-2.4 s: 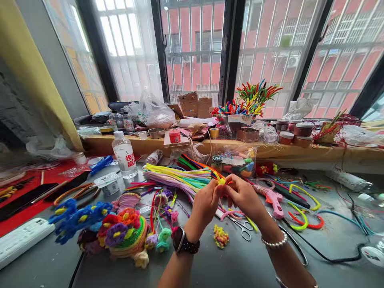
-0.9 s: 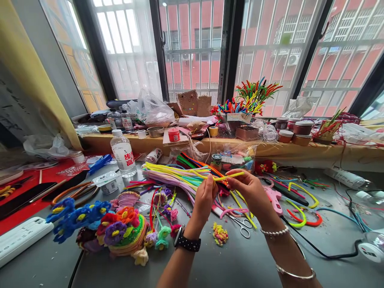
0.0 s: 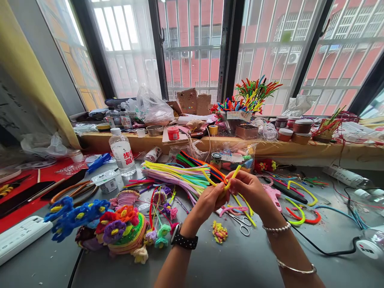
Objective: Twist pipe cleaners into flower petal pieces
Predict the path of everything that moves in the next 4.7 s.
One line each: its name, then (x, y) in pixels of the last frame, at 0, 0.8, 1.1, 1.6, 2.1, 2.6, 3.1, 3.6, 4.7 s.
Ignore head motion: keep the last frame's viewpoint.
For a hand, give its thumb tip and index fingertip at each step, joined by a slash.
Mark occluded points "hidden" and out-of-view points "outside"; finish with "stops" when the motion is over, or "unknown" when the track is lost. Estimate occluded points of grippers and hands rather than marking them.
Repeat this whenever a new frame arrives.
yellow pipe cleaner petal piece: (230, 182) (227, 181) (228, 181) (225, 176) (229, 178) (227, 184) (225, 192) (222, 195) (223, 180)
left hand: (224, 182)/(226, 203) (228, 189)/(229, 213) (223, 182)/(230, 201) (225, 183)/(226, 185) (225, 182)/(226, 192) (225, 186)/(232, 194) (224, 195)/(231, 197) (224, 196)/(229, 200) (223, 186)/(222, 185)
right hand: (230, 181)/(228, 183) (226, 179)/(222, 183) (233, 173)/(233, 169) (230, 173)/(231, 170) (233, 171)/(239, 162) (234, 171)/(237, 168) (231, 172)/(234, 169) (231, 173)/(234, 170) (233, 171)/(238, 168)

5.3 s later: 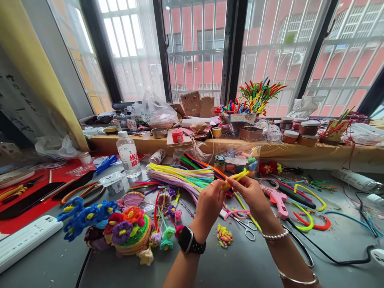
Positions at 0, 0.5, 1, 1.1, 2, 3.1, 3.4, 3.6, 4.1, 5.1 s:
yellow pipe cleaner petal piece: (232, 180) (235, 181) (235, 180) (235, 180) (231, 182) (230, 182) (233, 185) (230, 189) (227, 187) (223, 193)
left hand: (227, 189)/(228, 189) (227, 188)/(227, 192) (226, 189)/(229, 191) (226, 188)/(230, 191) (232, 190)/(228, 184) (225, 188)/(226, 193) (233, 190)/(231, 195) (234, 196)/(230, 200) (230, 187)/(229, 189) (227, 187)/(228, 187)
right hand: (229, 180)/(229, 182) (229, 184)/(227, 184) (230, 182)/(229, 185) (231, 182)/(230, 186) (231, 178)/(232, 181) (226, 181)/(228, 185) (232, 185)/(233, 189) (231, 188)/(233, 195) (235, 177)/(235, 180) (237, 182)/(237, 186)

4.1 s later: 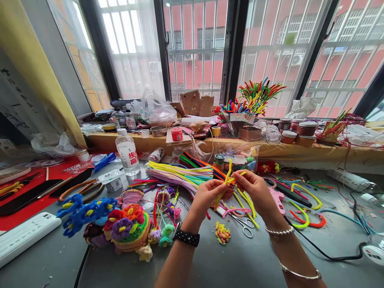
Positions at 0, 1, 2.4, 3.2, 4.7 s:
yellow pipe cleaner petal piece: (226, 185) (222, 191) (216, 184) stops
left hand: (229, 185)/(228, 187) (226, 185)/(227, 185) (218, 179)/(216, 180) (222, 182)/(220, 183) (217, 178)/(217, 179)
right hand: (234, 175)/(233, 178) (236, 180)/(235, 184) (220, 192)/(217, 193) (221, 194)/(219, 193) (219, 200)/(215, 204)

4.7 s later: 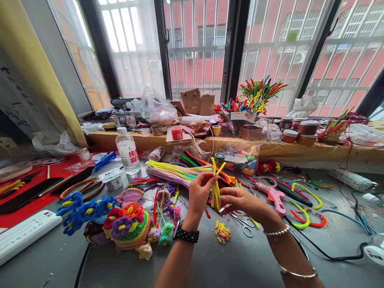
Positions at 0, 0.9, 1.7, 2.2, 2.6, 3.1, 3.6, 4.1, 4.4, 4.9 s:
yellow pipe cleaner petal piece: (215, 185) (213, 187) (219, 191) (219, 194) (222, 195) (225, 198) (225, 192) (224, 189) (224, 192) (225, 193)
left hand: (217, 177)/(217, 178) (216, 177)/(214, 177) (223, 182)/(222, 182) (222, 180)/(223, 184) (217, 179)/(217, 180) (219, 183)/(230, 176) (222, 183)/(226, 182) (228, 190)/(231, 182) (230, 194)/(226, 191) (230, 193)/(230, 197)
right hand: (218, 200)/(215, 203) (222, 183)/(226, 188) (222, 189)/(222, 194) (220, 191)/(220, 196) (223, 188)/(223, 193) (226, 192)/(227, 199) (226, 183)/(224, 185) (226, 181)/(225, 183) (226, 184)/(227, 186) (226, 185)/(228, 187)

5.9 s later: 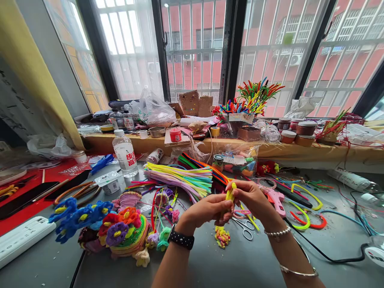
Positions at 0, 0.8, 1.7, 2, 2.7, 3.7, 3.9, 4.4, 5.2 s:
yellow pipe cleaner petal piece: (229, 196) (229, 196) (227, 195) (224, 190) (224, 196) (224, 200) (224, 202) (221, 195) (224, 197)
left hand: (233, 203)/(232, 212) (232, 199)/(226, 212) (229, 199)/(222, 209) (228, 193)/(223, 204) (227, 192)/(226, 193) (230, 198)/(231, 204) (232, 200)/(231, 208) (229, 196)/(229, 204) (230, 199)/(232, 207)
right hand: (231, 191)/(227, 193) (232, 190)/(233, 197) (228, 187)/(230, 196) (227, 182)/(226, 189) (228, 188)/(228, 188) (228, 187)/(227, 190) (227, 189)/(229, 193) (225, 182)/(225, 188) (228, 184)/(224, 190)

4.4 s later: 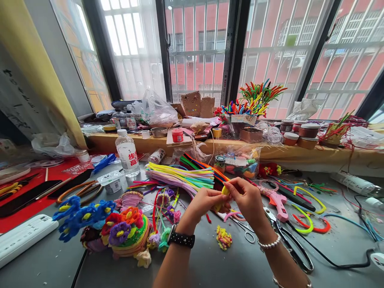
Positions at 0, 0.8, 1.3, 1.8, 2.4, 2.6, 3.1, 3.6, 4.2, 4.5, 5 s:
yellow pipe cleaner petal piece: (223, 196) (227, 199) (226, 198) (227, 196) (227, 198) (226, 197) (227, 193) (226, 187) (230, 195) (224, 190) (220, 185)
left hand: (232, 197)/(231, 206) (232, 201)/(234, 209) (232, 199)/(233, 208) (234, 200)/(231, 208) (233, 201)/(234, 213) (231, 199)/(233, 206) (229, 193)/(231, 200) (224, 186)/(226, 187) (231, 199)/(234, 197) (228, 189)/(227, 189) (223, 185)/(221, 186)
right hand: (228, 183)/(227, 189) (230, 185)/(226, 191) (229, 185)/(228, 190) (231, 186)/(228, 188) (230, 190)/(228, 197) (230, 187)/(225, 192) (234, 189)/(231, 188) (234, 183)/(233, 184) (232, 191)/(231, 195) (231, 186)/(229, 183) (225, 196)/(224, 196)

